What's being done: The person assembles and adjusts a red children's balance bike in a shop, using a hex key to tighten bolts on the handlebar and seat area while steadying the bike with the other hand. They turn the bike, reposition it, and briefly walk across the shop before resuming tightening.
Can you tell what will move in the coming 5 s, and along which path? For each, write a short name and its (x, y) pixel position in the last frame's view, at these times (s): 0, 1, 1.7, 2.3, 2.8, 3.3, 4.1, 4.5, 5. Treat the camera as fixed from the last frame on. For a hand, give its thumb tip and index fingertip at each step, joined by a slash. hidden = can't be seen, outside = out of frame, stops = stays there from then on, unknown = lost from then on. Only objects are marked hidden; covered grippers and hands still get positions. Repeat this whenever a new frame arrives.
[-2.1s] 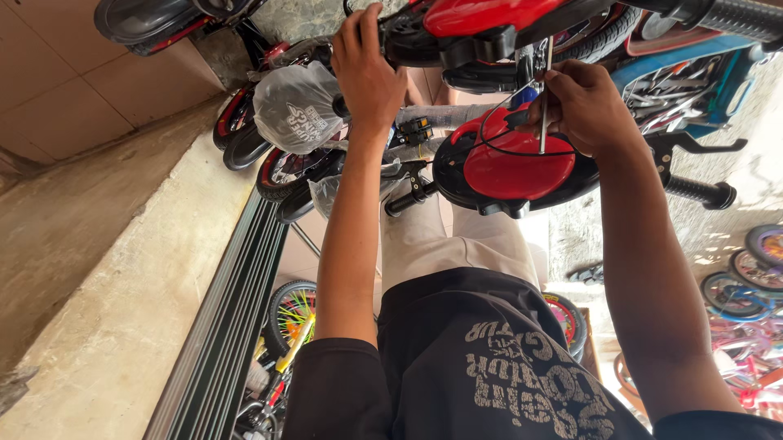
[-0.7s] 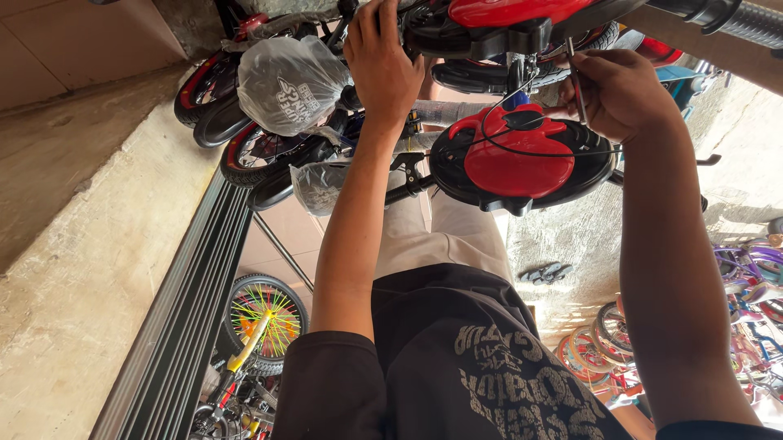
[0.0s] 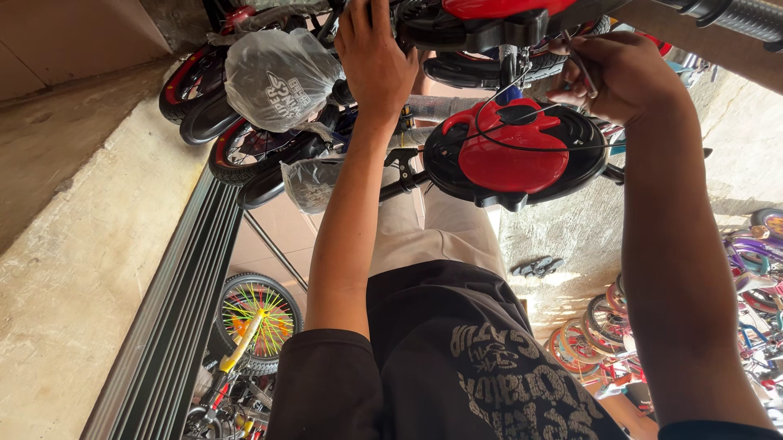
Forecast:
L-shaped metal hex key: (585, 73) (548, 102) (617, 232) (669, 296) (725, 308) outside outside outside outside
red and black children's bike: (459, 20) (441, 24) outside stops
left hand: (421, 37)/outside (408, 36)/outside (448, 112)/(416, 87) (704, 246)/(726, 231) outside outside outside outside outside
right hand: (583, 37)/(559, 49) (553, 83)/(547, 83) (613, 243)/(611, 235) (687, 295)/(674, 290) (752, 303)/(734, 298) outside outside outside outside

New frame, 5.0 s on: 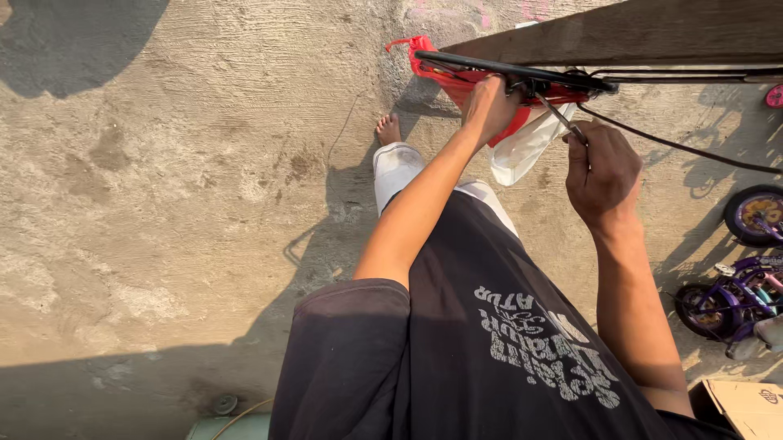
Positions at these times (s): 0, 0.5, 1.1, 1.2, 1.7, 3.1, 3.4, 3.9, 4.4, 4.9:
L-shaped metal hex key: (560, 116) (564, 98) (552, 97) (539, 83) (483, 302) outside outside outside outside outside
left hand: (527, 82)/(517, 81) (531, 94)/(525, 91) (536, 81)/(530, 76) (533, 81)/(526, 74) (486, 310)/(479, 313) outside outside outside outside outside
right hand: (576, 132)/(577, 133) (574, 103)/(574, 102) (571, 100)/(570, 75) (564, 95)/(568, 50) (505, 275)/(481, 260) outside outside outside outside outside

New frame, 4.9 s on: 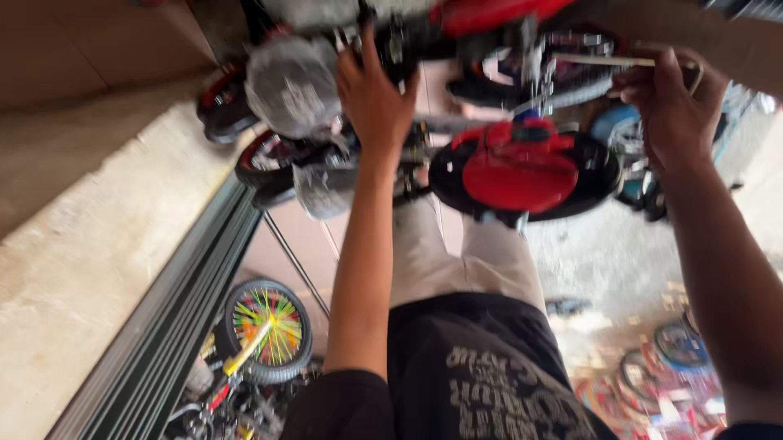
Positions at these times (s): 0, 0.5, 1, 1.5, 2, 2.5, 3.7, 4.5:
L-shaped metal hex key: (618, 61) (634, 33) (613, 37) (598, 36) (602, 36) hidden (599, 31) hidden
red and black children's bike: (453, 24) (457, 36) (451, 41) (445, 45) (329, 88) (330, 87) (324, 89) (321, 89)
left hand: (419, 70)/(367, 26) (411, 78)/(363, 33) (410, 73)/(363, 35) (405, 74)/(360, 40) (403, 71)/(363, 48) (396, 71)/(357, 48) (398, 75)/(361, 46) (393, 69)/(356, 45)
right hand: (667, 50)/(647, 52) (671, 18)/(641, 40) (654, 25)/(630, 32) (655, 20)/(665, 16) (709, 36)/(658, 28) (716, 9)/(688, 25) (699, 30)/(694, 41) (704, 39)/(689, 34)

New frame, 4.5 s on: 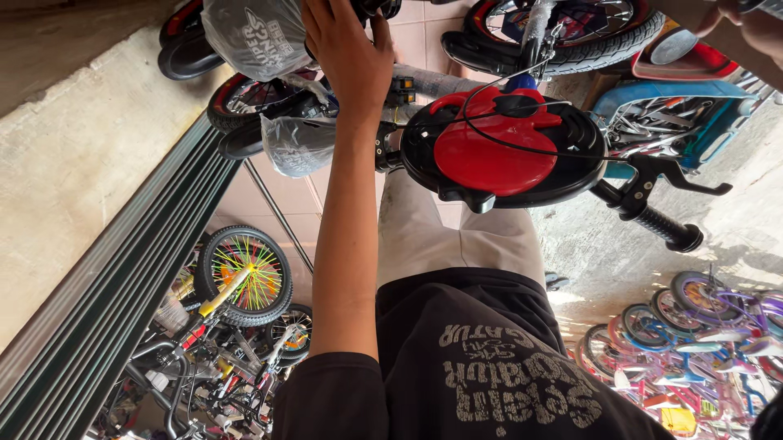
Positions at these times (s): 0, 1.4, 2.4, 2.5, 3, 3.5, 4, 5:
red and black children's bike: (288, 27) (286, 33) (297, 38) (296, 27) (293, 29) outside outside (434, 32)
left hand: (378, 12)/outside (380, 21)/outside (401, 15)/outside (399, 17)/outside (389, 23)/outside (385, 45)/outside (367, 47)/outside (358, 53)/(304, 33)
right hand: (731, 12)/(716, 5) (740, 3)/(723, 9) outside outside outside outside outside outside

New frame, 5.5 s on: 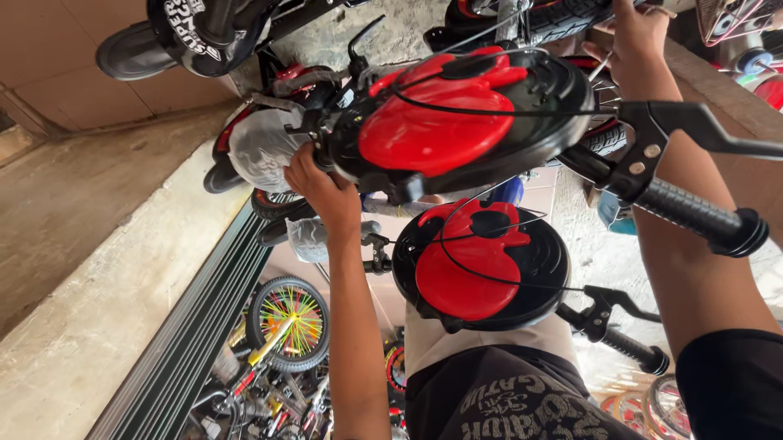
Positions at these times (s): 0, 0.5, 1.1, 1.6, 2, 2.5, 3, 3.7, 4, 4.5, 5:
L-shaped metal hex key: (602, 66) hidden hidden (573, 152) (573, 139) (563, 123) (573, 114) (540, 160) (545, 143) (552, 118) (559, 97)
red and black children's bike: (428, 122) (445, 110) (447, 92) (456, 82) (456, 83) (447, 89) (440, 91) (454, 78) (425, 85) (438, 81) (430, 86)
left hand: (341, 161)/(315, 143) (349, 155)/(318, 126) (363, 152)/(336, 130) (386, 146)/(365, 133) (395, 152)/(376, 139) (395, 152)/(374, 137) (391, 136)/(383, 139) (392, 143)/(386, 135) (386, 140)/(381, 132) (390, 140)/(382, 133) (385, 142)/(378, 139)
right hand: outside (594, 24)/(603, 8) (599, 146)/(628, 122) (565, 117)/(572, 111) (560, 123)/(571, 123) (558, 108)/(558, 102) (548, 136)/(559, 118) (531, 175)/(541, 174) (524, 83)/(529, 90) (567, 177)/(565, 166) (578, 132)/(579, 126)

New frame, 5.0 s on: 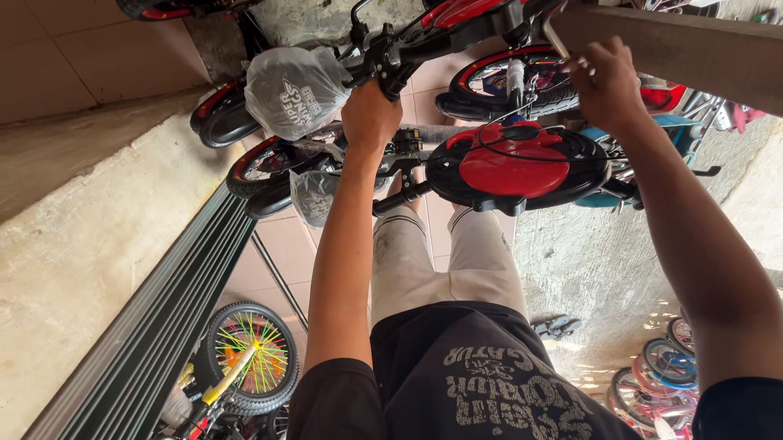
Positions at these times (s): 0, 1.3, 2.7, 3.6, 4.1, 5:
L-shaped metal hex key: (555, 37) (541, 40) (564, 71) (561, 99) (564, 109) hidden
red and black children's bike: (440, 31) (437, 37) (455, 30) (457, 40) (468, 40) (463, 35)
left hand: (394, 90)/(385, 90) (391, 92)/(382, 89) (397, 104)/(393, 100) (393, 107)/(389, 102) (392, 103)/(388, 102) (388, 94)/(382, 88)
right hand: (574, 66)/(574, 62) (540, 45)/(550, 30) (566, 71)/(569, 61) (532, 62)/(529, 47) (552, 103)/(547, 58) (547, 39)/(550, 46)

